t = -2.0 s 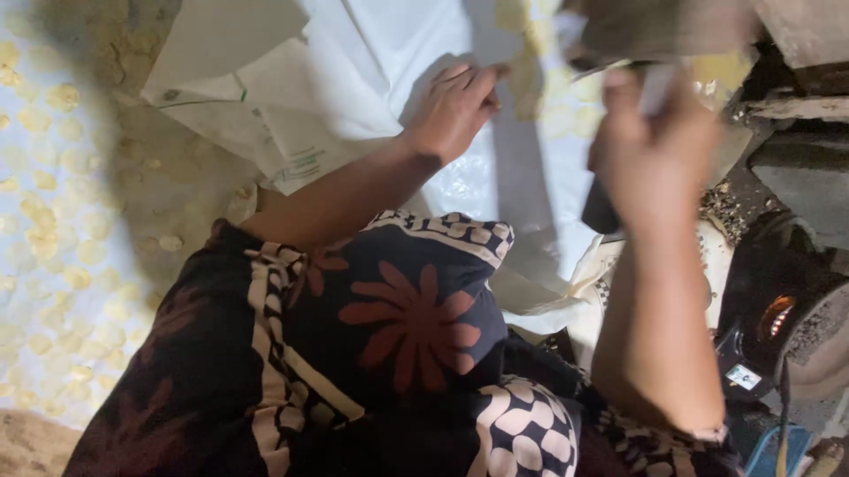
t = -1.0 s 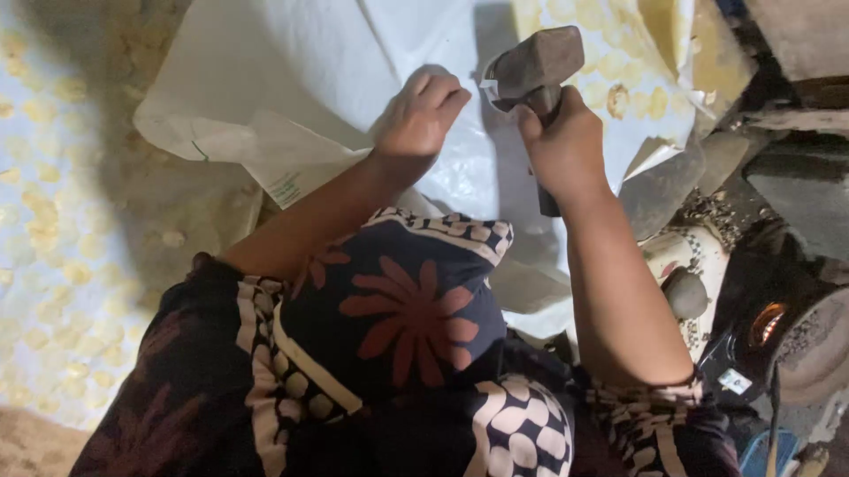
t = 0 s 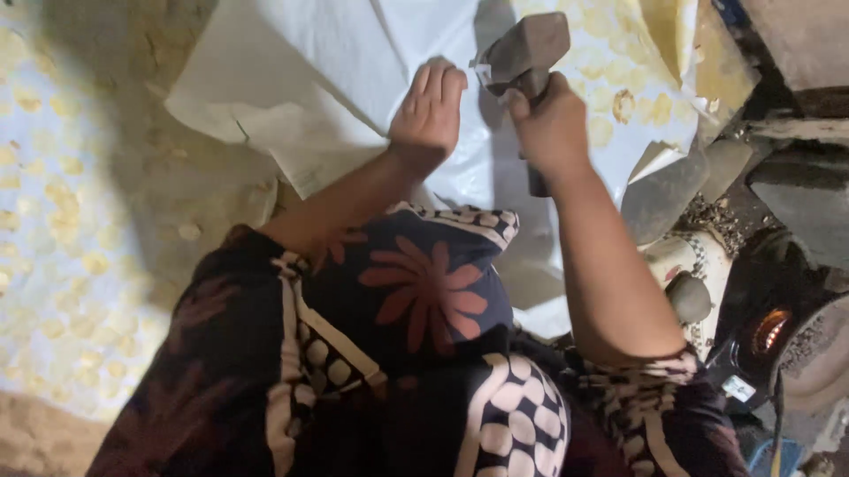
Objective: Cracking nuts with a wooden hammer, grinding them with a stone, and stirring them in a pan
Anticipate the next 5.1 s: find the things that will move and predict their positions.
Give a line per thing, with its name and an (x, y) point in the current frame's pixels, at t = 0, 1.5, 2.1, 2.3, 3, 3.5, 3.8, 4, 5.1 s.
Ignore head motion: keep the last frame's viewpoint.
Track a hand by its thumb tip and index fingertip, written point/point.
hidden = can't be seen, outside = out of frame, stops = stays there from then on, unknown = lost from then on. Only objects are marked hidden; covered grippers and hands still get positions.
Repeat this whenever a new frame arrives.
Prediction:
hammer with dark wooden handle: (529, 80) (526, 195) (526, 195) (539, 193) (557, 206) stops
white plastic sheet with flattened yellow chips: (431, 93) (474, 109) (470, 107) (456, 110) (538, 72) stops
long spatula with wooden handle: (777, 424) hidden hidden hidden outside outside outside outside outside
left hand: (452, 86)/(452, 105) (470, 92)/(465, 29) (453, 74)/(446, 19) (437, 50)/(424, 8) (586, 213)/(643, 140) (617, 338)/(641, 278) (611, 336)/(624, 274) (607, 336)/(616, 281) (563, 306)/(573, 253)
right hand: (512, 98)/(535, 106) (658, 176)/(656, 179) (706, 207)/(698, 209) (581, 211)/(606, 209) (804, 456)/(791, 470) (783, 449)/(784, 440) (781, 446)/(783, 437) (788, 449)/(789, 440) (788, 427)/(777, 442)

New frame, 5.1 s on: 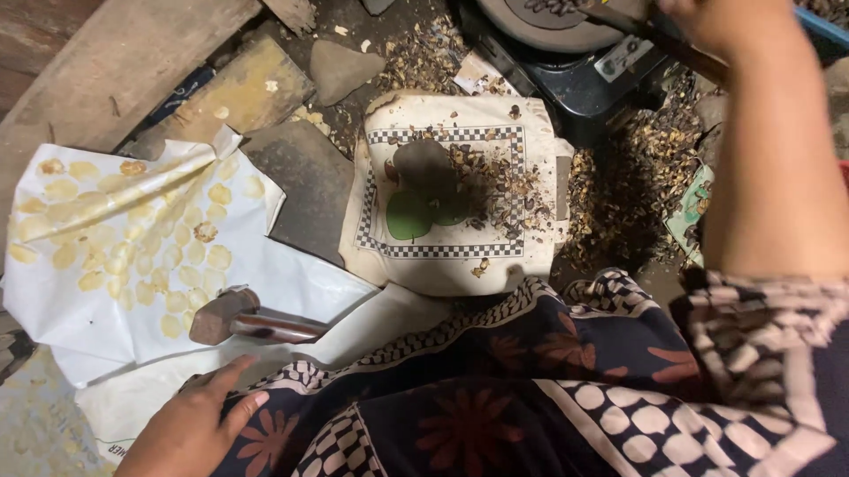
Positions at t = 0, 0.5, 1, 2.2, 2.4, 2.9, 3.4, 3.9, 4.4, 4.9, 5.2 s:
round grey stone: (423, 164) (423, 164) hidden (497, 194) (471, 201) (483, 190) (467, 200) (455, 197) (448, 199) (453, 200) (425, 206)
left hand: (261, 400)/(248, 355) (316, 336)/(323, 296) (482, 45)/(503, 43) (472, 210)/(468, 198) (456, 207)/(448, 192) (448, 215)/(441, 200) (434, 210)/(428, 195) (442, 205)/(435, 196) (417, 213)/(419, 202) (445, 210)/(434, 197) (412, 222)/(406, 213)

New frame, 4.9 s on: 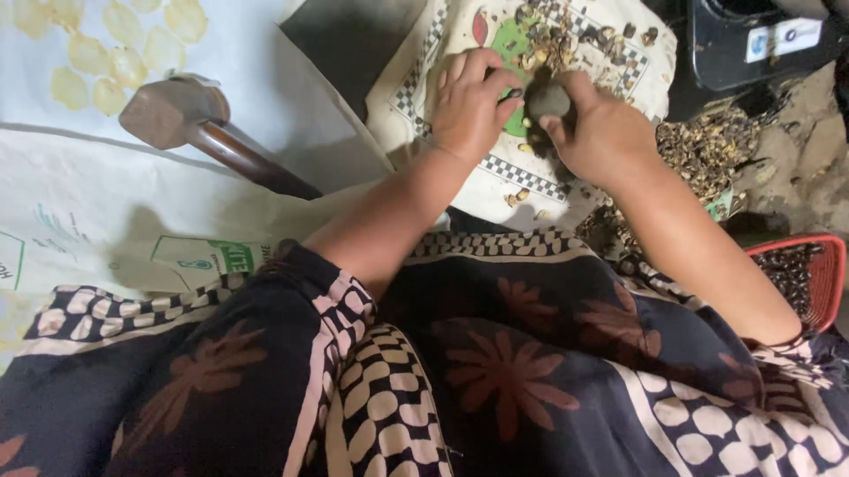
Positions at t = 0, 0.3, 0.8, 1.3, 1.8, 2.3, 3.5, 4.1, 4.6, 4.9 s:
round grey stone: (549, 101) (520, 91) (536, 103) (532, 79) (611, 62) (614, 87) stops
handful of nut kernels: hidden hidden hidden hidden (543, 85) (543, 85) (572, 123) (526, 122) (476, 86) (494, 104)
left hand: (519, 108)/(516, 86) (479, 104)/(480, 88) (498, 96)/(499, 80) (520, 123)/(492, 55) (511, 119)/(491, 60) (480, 82)/(493, 69) (562, 127)/(560, 113) (517, 85)/(522, 91) (479, 48)/(502, 14) (509, 102)/(519, 103)
right hand: (543, 122)/(554, 86) (521, 113)/(526, 71) (531, 123)/(542, 83) (525, 86)/(549, 54) (589, 78)/(612, 38) (551, 60)/(554, 61) (560, 116)/(556, 129) (547, 122)/(539, 130) (520, 153)/(521, 160) (494, 194)/(493, 193)

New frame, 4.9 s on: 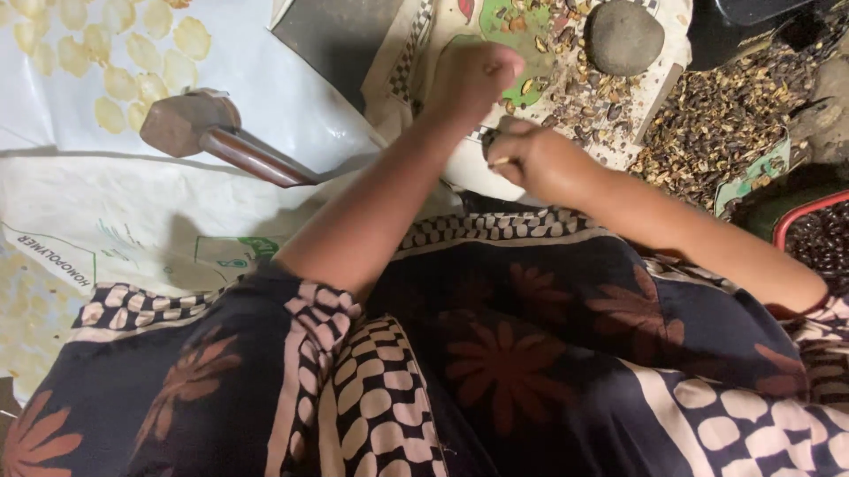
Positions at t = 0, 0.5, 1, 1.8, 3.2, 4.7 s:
hammer with dark wooden handle: (218, 139) (218, 139) (218, 139) outside (208, 1) (246, 57)
white plastic sheet with flattened yellow chips: (153, 159) (153, 159) (166, 150) (178, 142) stops
handful of nut kernels: (482, 74) (522, 103) (362, 82) (157, 56) hidden hidden
left hand: (502, 71)/(515, 70) (520, 51)/(527, 61) unknown
right hand: (496, 169)/(494, 168) (522, 92)/(517, 47) (237, 159)/(258, 97) outside (207, 25)/(236, 5) (237, 70)/(259, 30)

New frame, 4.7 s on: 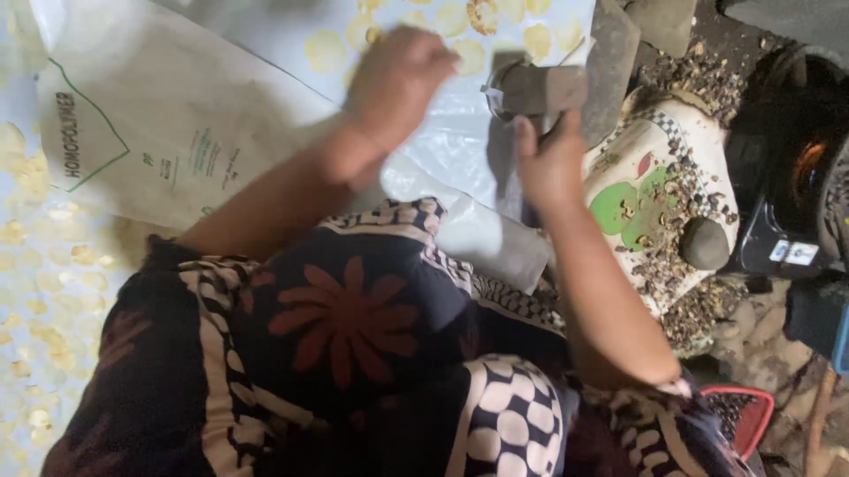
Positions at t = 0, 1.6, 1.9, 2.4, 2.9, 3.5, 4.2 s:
hammer with dark wooden handle: (539, 113) (486, 106) (480, 106) (490, 115) (541, 61) (565, 91) (475, 130)
white plastic sheet with flattened yellow chips: (312, 99) (312, 99) (332, 106) (313, 133) (282, 155) stops
left hand: (451, 71)/(457, 59) (402, 82)/(409, 72) (389, 179)/(361, 177) (331, 160)/(319, 176) (370, 52)/(369, 41) (407, 118)/(422, 82) (350, 105)/(359, 89)
right hand: (524, 117)/(560, 101) (472, 127)/(506, 112) (461, 128)/(499, 115) (470, 135)/(500, 122) (504, 78)/(523, 80) (523, 109)/(553, 134) (454, 145)/(487, 128)

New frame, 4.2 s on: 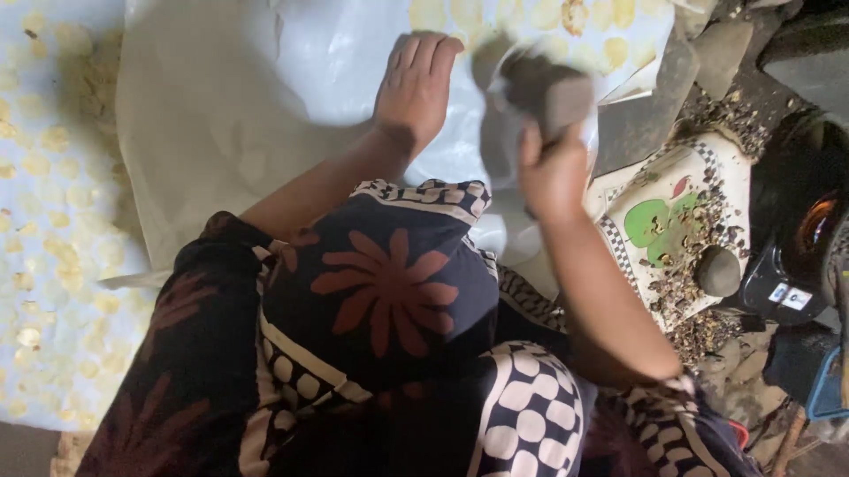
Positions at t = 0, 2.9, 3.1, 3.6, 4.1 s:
hammer with dark wooden handle: (548, 113) (520, 167) (520, 167) (519, 152) (545, 107)
white plastic sheet with flattened yellow chips: (365, 106) (415, 44) (426, 44) (454, 43) (489, 43)
right hand: (533, 120)/(567, 110) (777, 40)/(796, 28) (670, 141)/(657, 142) (522, 167)/(543, 154) (537, 117)/(563, 102)

